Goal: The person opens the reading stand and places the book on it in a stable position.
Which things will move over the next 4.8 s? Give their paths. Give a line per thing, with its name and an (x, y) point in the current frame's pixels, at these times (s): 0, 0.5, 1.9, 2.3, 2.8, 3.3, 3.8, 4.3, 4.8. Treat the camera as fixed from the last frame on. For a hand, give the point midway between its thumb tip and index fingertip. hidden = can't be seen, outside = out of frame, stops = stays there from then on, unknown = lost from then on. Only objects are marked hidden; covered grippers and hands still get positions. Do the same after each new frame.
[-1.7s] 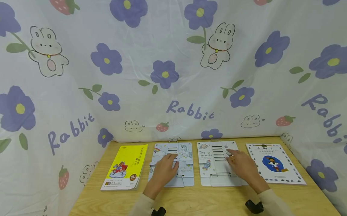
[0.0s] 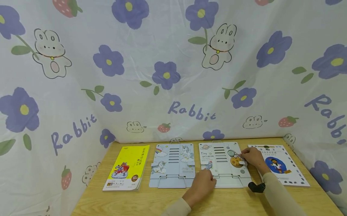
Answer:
left hand: (206, 180) (205, 181) (207, 180) (208, 183) (207, 185) (208, 184) (198, 161) (195, 154) (195, 151)

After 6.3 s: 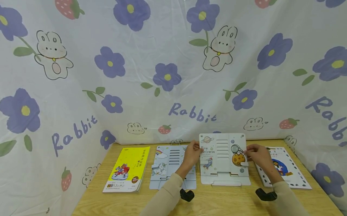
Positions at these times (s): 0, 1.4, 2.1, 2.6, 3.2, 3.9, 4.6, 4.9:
white space-themed reading stand: (223, 156) (223, 157) (217, 158) (213, 157) (207, 155) (205, 155) stops
left hand: (197, 146) (198, 140) (198, 136) (198, 133) (198, 133) (199, 145) (202, 154) (200, 153)
right hand: (240, 150) (239, 165) (228, 173) (217, 172) (207, 169) (203, 169) stops

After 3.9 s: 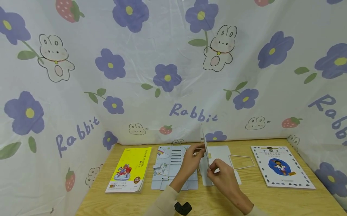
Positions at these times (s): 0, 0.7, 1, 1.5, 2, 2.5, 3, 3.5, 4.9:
left hand: (200, 146) (203, 154) stops
right hand: (204, 169) (202, 166) (201, 168) (217, 163) (245, 159) (248, 164) (246, 164) (245, 158) (229, 163)

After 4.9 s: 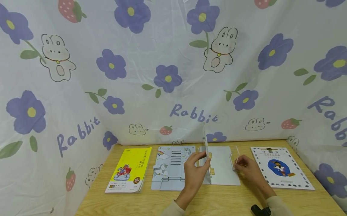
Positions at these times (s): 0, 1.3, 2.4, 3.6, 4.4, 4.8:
white space-themed reading stand: (207, 154) (215, 153) (222, 153) stops
left hand: (203, 154) (216, 157) (228, 161) (218, 152) (212, 138) (213, 134)
right hand: (229, 163) (223, 166) (227, 167) (226, 168) (220, 170) (219, 171)

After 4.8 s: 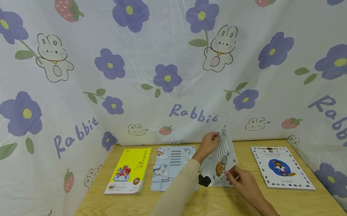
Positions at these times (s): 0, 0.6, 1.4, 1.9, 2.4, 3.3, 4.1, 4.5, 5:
left hand: (213, 134) (214, 130) (210, 132) (205, 133) (202, 136) (199, 139) (196, 140) stops
right hand: (219, 172) (220, 171) (227, 171) (236, 166) (243, 159) (240, 146) (236, 142) (235, 140) (238, 142)

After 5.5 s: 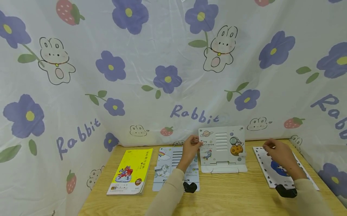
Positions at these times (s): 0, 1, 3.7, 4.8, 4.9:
white book with blue circle illustration: (282, 167) (282, 167) (281, 167) (280, 157) (280, 156)
right hand: (257, 145) (287, 159) (288, 158) (290, 144) (290, 143)

